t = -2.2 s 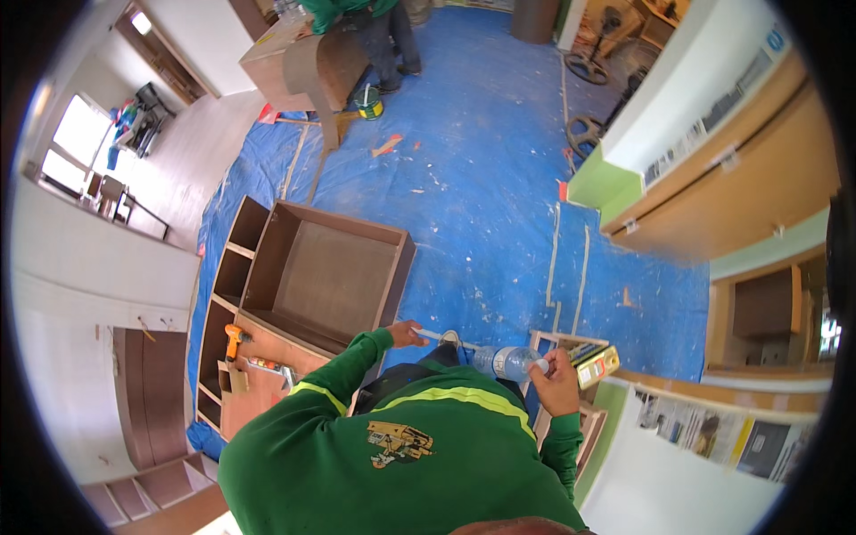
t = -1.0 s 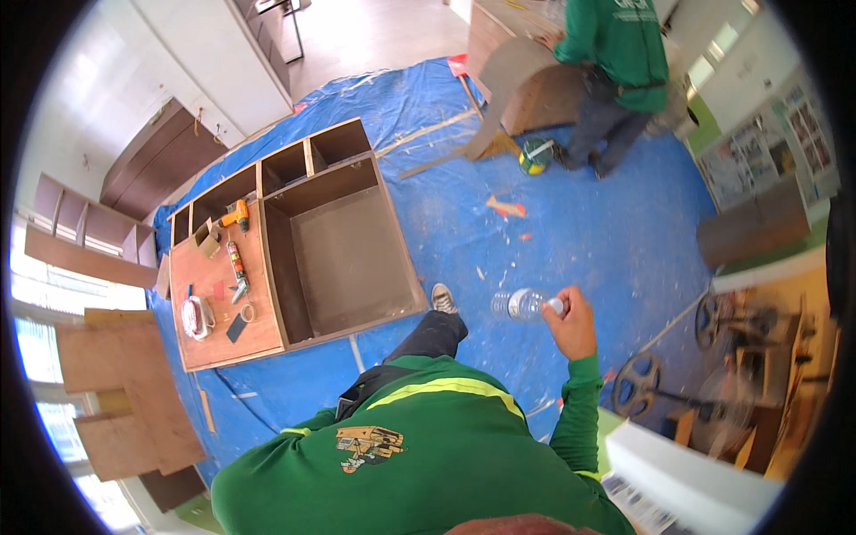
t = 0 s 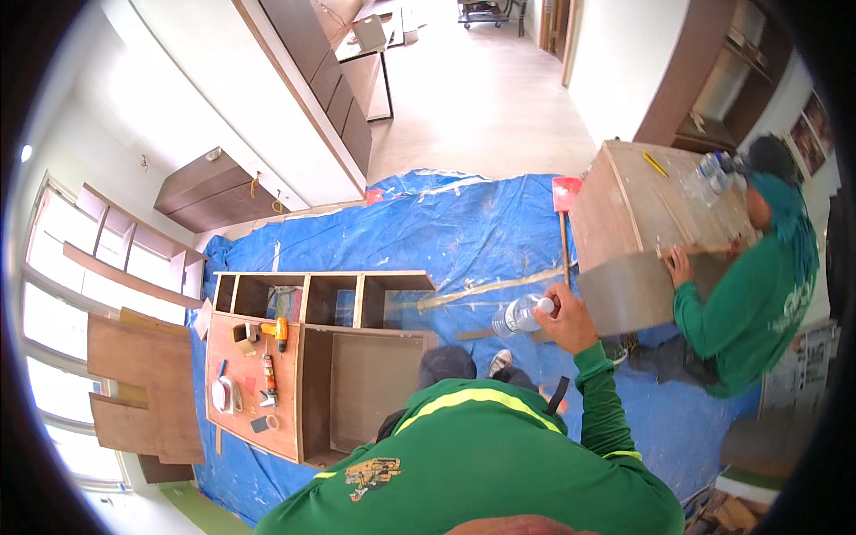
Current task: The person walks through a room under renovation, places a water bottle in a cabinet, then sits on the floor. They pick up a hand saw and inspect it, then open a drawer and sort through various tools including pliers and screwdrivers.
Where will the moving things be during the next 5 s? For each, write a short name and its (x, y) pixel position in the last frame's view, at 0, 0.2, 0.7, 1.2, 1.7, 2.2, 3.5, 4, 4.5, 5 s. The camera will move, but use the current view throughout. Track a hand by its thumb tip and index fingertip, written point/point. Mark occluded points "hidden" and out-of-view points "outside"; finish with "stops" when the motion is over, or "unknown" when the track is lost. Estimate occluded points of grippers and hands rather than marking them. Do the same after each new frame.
clear plastic water bottle: (522, 316) (491, 219) (479, 102) (472, 59) (465, 28) (440, 20) (421, 10) (402, 1) (365, 2) (270, 33)
brown cabinet door with white inner face: (297, 33) (297, 33) (297, 33) (297, 33) (297, 33) (297, 33) (289, 23) (301, 5) (318, 6) (318, 6)
left hand: (384, 410)/(386, 415) (392, 376)/(394, 382) (389, 229)/(387, 236) (399, 188)/(395, 192) (427, 175)/(427, 183) (367, 64)/(358, 61) (359, 57)/(354, 60) (392, 60)/(382, 61) (373, 17)/(353, 19) (263, 47)/(249, 57)
right hand: (538, 311)/(551, 302) (510, 225)/(519, 213) (497, 105)/(504, 101) (487, 59)/(492, 56) (474, 33)/(477, 30) (448, 22)/(450, 18) (428, 17)/(427, 15) (407, 13)/(403, 12) (379, 3)/(370, 2) (388, 10)/(385, 12)

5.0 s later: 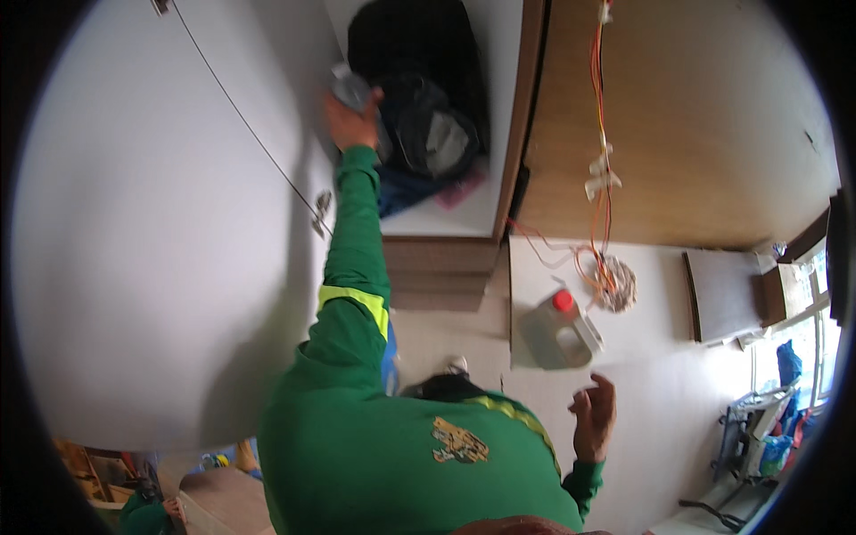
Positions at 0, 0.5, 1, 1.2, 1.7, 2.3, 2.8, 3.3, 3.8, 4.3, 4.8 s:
clear plastic water bottle: (354, 96) (375, 118) (392, 129) (392, 129) (392, 129) hidden hidden hidden hidden hidden hidden
brown cabinet door with white inner face: (160, 261) (160, 261) (160, 261) (160, 261) (219, 270) (431, 155) (431, 155) (431, 155) (431, 155) hidden hidden
left hand: (381, 96)/(327, 95) (389, 140)/(352, 131) (372, 286)/(366, 272) (122, 442)/(110, 455) (205, 390)/(181, 361) (469, 383)/(462, 341) (327, 447)/(320, 443) (344, 484)/(347, 486) (270, 451)/(276, 454) (214, 379)/(212, 382) (223, 358)/(221, 372)
right hand: (581, 393)/(591, 376) (604, 373)/(609, 364) (619, 362)/(630, 346) (630, 351)/(634, 340) (633, 336)/(630, 328) (495, 382)/(493, 374) (377, 369)/(382, 365) (376, 351)/(383, 351) (285, 312)/(292, 312) (250, 358)/(260, 339) (255, 368)/(265, 349)

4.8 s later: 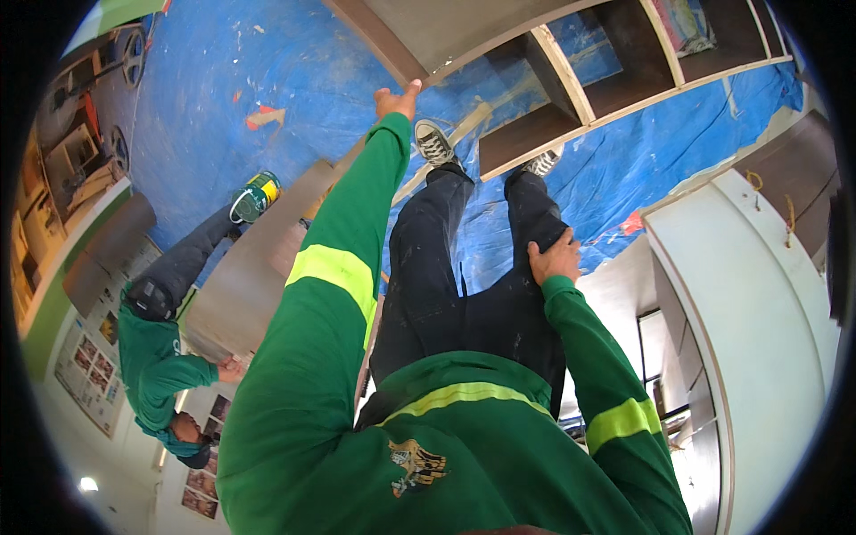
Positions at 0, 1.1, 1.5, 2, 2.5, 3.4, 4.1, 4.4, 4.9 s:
left hand: (416, 82)/(381, 91) (365, 84)/(368, 80) (367, 82)/(375, 77) (384, 90)/(386, 77) (406, 111)/(401, 107) (426, 107)/(416, 92) (387, 86)/(383, 74) (384, 84)/(381, 77) (396, 76)/(388, 79)
right hand: (534, 246)/(573, 230) (539, 240)/(569, 231) (539, 235)/(569, 226) (540, 234)/(570, 223) (542, 227)/(571, 211) (533, 240)/(562, 229) (540, 239)/(568, 229) (541, 237)/(568, 226) (541, 232)/(568, 219)

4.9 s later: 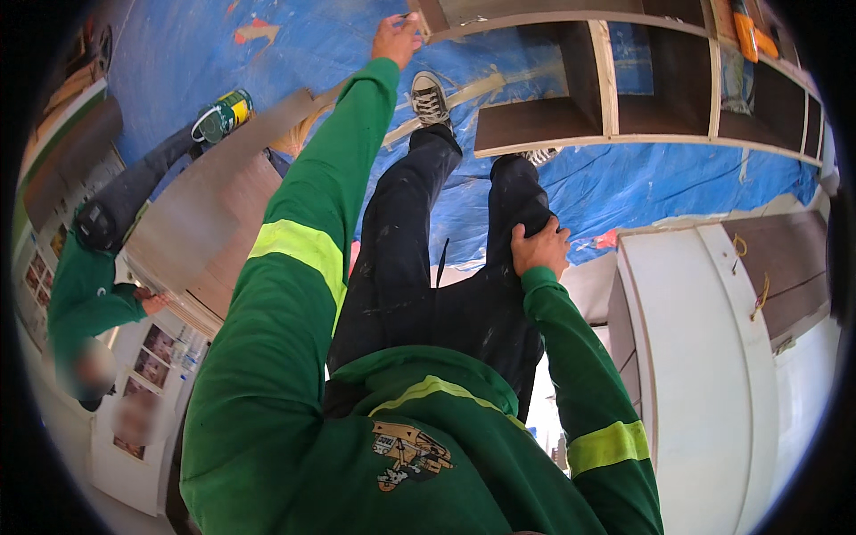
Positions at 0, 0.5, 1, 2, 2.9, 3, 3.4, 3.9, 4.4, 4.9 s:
left hand: (417, 16)/(405, 17) (431, 14)/(426, 20) (436, 15)/(424, 22) (364, 196)/(371, 192) (404, 224)/(411, 215) (418, 235)/(422, 225) (435, 280)/(437, 273) (419, 269)/(421, 257) (407, 271)/(410, 259) (403, 257)/(407, 247)
right hand: (522, 229)/(554, 223) (522, 217)/(556, 205) (523, 212)/(557, 199) (586, 266)/(606, 252) (564, 226)/(579, 204) (595, 245)/(604, 221) (614, 256)/(619, 248) (590, 261)/(588, 254) (583, 275)/(588, 267) (598, 281)/(597, 275)

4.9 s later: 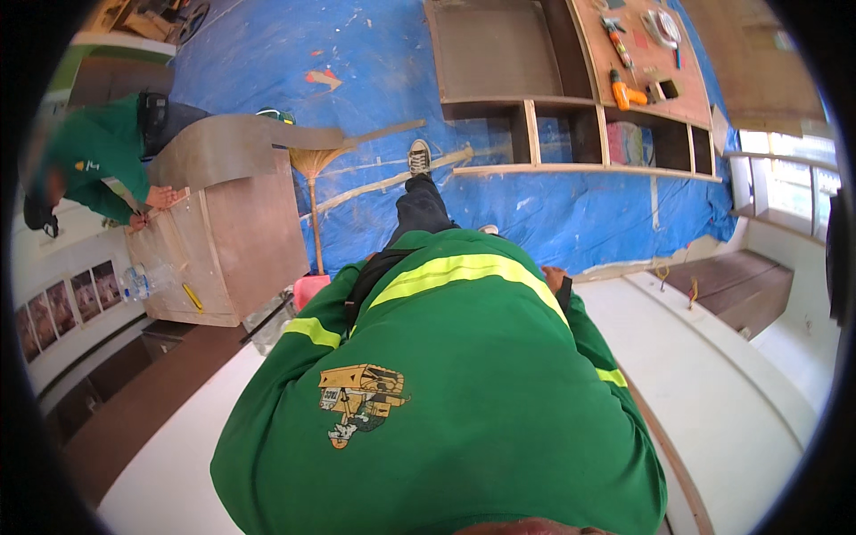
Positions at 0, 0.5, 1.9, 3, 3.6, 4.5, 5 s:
left hand: (384, 255)/(388, 253) (405, 224)/(410, 217) (339, 225)/(343, 227) (317, 97)/(320, 109) (335, 3)/(339, 9) outside outside
right hand: (539, 264)/(539, 268) (549, 234)/(551, 231) (500, 226)/(501, 229) (441, 119)/(447, 125) (453, 30)/(453, 37) outside/(408, 0) outside

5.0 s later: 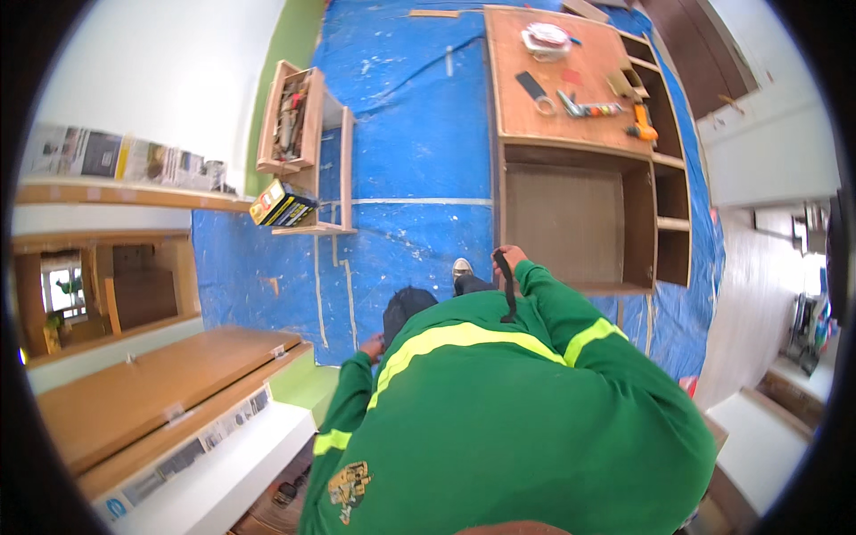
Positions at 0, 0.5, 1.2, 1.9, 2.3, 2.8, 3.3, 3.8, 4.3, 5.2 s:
black smartphone: (531, 87) (531, 87) (531, 87) (527, 85) (524, 85) (518, 56) stops
left hand: (391, 336)/(388, 323) (381, 253)/(386, 246) (360, 156)/(362, 162) (357, 143)/(347, 149) (417, 114)/(404, 111) (405, 106)/(391, 106) (391, 101)/(373, 104) (387, 104)/(365, 104) (387, 102)/(367, 104) (393, 106)/(376, 104)
right hand: (494, 255)/(491, 257) (525, 278)/(526, 280) (500, 148)/(508, 149) (527, 105)/(542, 93) (530, 104)/(537, 89) (524, 76)/(532, 55) (528, 81)/(536, 55) (546, 105)/(541, 86) (557, 116)/(552, 110) (503, 35)/(512, 27)

